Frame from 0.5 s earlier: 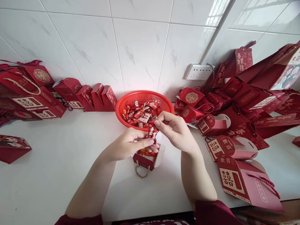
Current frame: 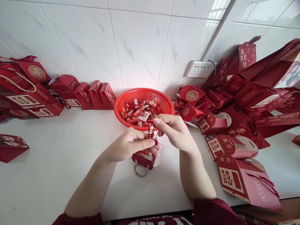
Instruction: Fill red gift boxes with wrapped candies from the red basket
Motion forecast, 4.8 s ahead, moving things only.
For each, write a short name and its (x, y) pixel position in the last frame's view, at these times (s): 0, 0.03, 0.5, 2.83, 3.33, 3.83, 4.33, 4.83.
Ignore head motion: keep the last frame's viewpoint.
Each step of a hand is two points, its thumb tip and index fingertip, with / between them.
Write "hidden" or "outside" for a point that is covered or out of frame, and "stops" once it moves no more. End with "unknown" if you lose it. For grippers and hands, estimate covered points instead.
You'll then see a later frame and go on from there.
red gift box with gold emblem and gold rope handle: (145, 158) (145, 158) (145, 158) (145, 158) (145, 158) (145, 158) (149, 153) (151, 157)
left hand: (156, 142)/(160, 151) (156, 143)/(160, 152) (155, 142)/(158, 145) unknown

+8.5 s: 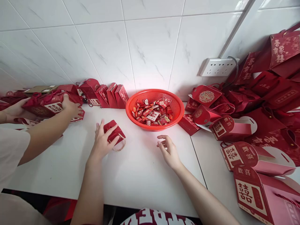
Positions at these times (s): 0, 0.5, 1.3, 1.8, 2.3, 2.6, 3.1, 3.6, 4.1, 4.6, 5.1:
red gift box with gold emblem and gold rope handle: (114, 133) (112, 126) (80, 76) (83, 74) (83, 74) (89, 73) stops
red gift box with double-happiness label and red cord: (267, 199) (267, 199) (267, 199) (267, 199) (267, 199) (267, 199) (267, 199) (267, 199) (260, 184) (223, 191) (163, 145)
left hand: (116, 136)/(116, 126) (112, 129)/(108, 119) (91, 83)/(67, 73) (94, 81)/(73, 82) (93, 80)/(72, 80) (116, 93)/(101, 80) (154, 133)/(158, 124) (154, 144)/(157, 133) (156, 145)/(155, 133) (153, 145)/(154, 132) (155, 143)/(164, 143)
right hand: (159, 142)/(159, 139) (159, 143)/(157, 140) (158, 141)/(156, 141) (158, 142)/(156, 141) (158, 141)/(156, 141) (158, 142)/(155, 140) (194, 120)/(190, 119) (275, 141)/(270, 141) (237, 180)/(238, 182) (220, 174)/(223, 163) (170, 159)/(165, 148)

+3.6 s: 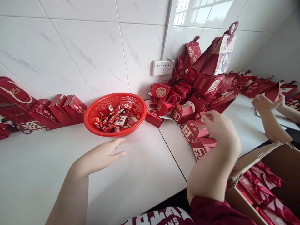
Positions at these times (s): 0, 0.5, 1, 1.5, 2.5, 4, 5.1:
red gift box with double-happiness label and red cord: (202, 149) (201, 150) (186, 166) (133, 151) (132, 149) (120, 154) (120, 154)
left hand: (124, 154)/(127, 140) (125, 154)/(124, 141) (122, 155)/(122, 141) (124, 152)/(134, 149) (125, 148)/(116, 154) (110, 139)/(108, 143) (113, 131)/(114, 130)
right hand: (202, 117)/(201, 118) (192, 153)/(194, 155) (181, 155)/(182, 145) (141, 161)/(136, 153) (150, 137)/(156, 147) (127, 119)/(128, 117) (122, 122)/(126, 121)

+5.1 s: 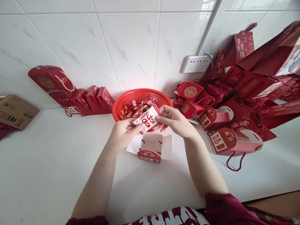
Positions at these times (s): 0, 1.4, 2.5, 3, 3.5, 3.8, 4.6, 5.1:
white candy packet with red characters: (147, 119) (143, 132) (155, 145) (152, 151) (150, 150) stops
right hand: (155, 117)/(159, 117) (162, 114)/(159, 127) (158, 134)/(155, 138) (156, 141)/(151, 145) (147, 153)/(146, 156) (153, 113)/(153, 115) (144, 113)/(144, 110) (148, 120)/(149, 117)

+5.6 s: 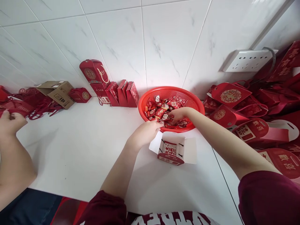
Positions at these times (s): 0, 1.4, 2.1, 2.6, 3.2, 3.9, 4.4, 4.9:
red gift box with double-happiness label and red cord: (172, 151) (176, 148) (173, 148) (170, 149) (169, 149) (168, 150) (167, 151) (129, 137)
dark red and gold wrapped candy: hidden (203, 131) (170, 145) (170, 145) hidden hidden hidden hidden
left hand: (160, 128)/(166, 129) (173, 150)/(173, 147) (174, 151)/(169, 141) (170, 136)/(165, 138) (172, 134)/(166, 134) unknown
right hand: (172, 126)/(168, 121) (204, 133)/(196, 132) (193, 135)/(188, 135) (186, 155)/(180, 149) (177, 172)/(174, 160) (172, 164)/(167, 156) (177, 163)/(168, 152) (176, 161)/(168, 152)

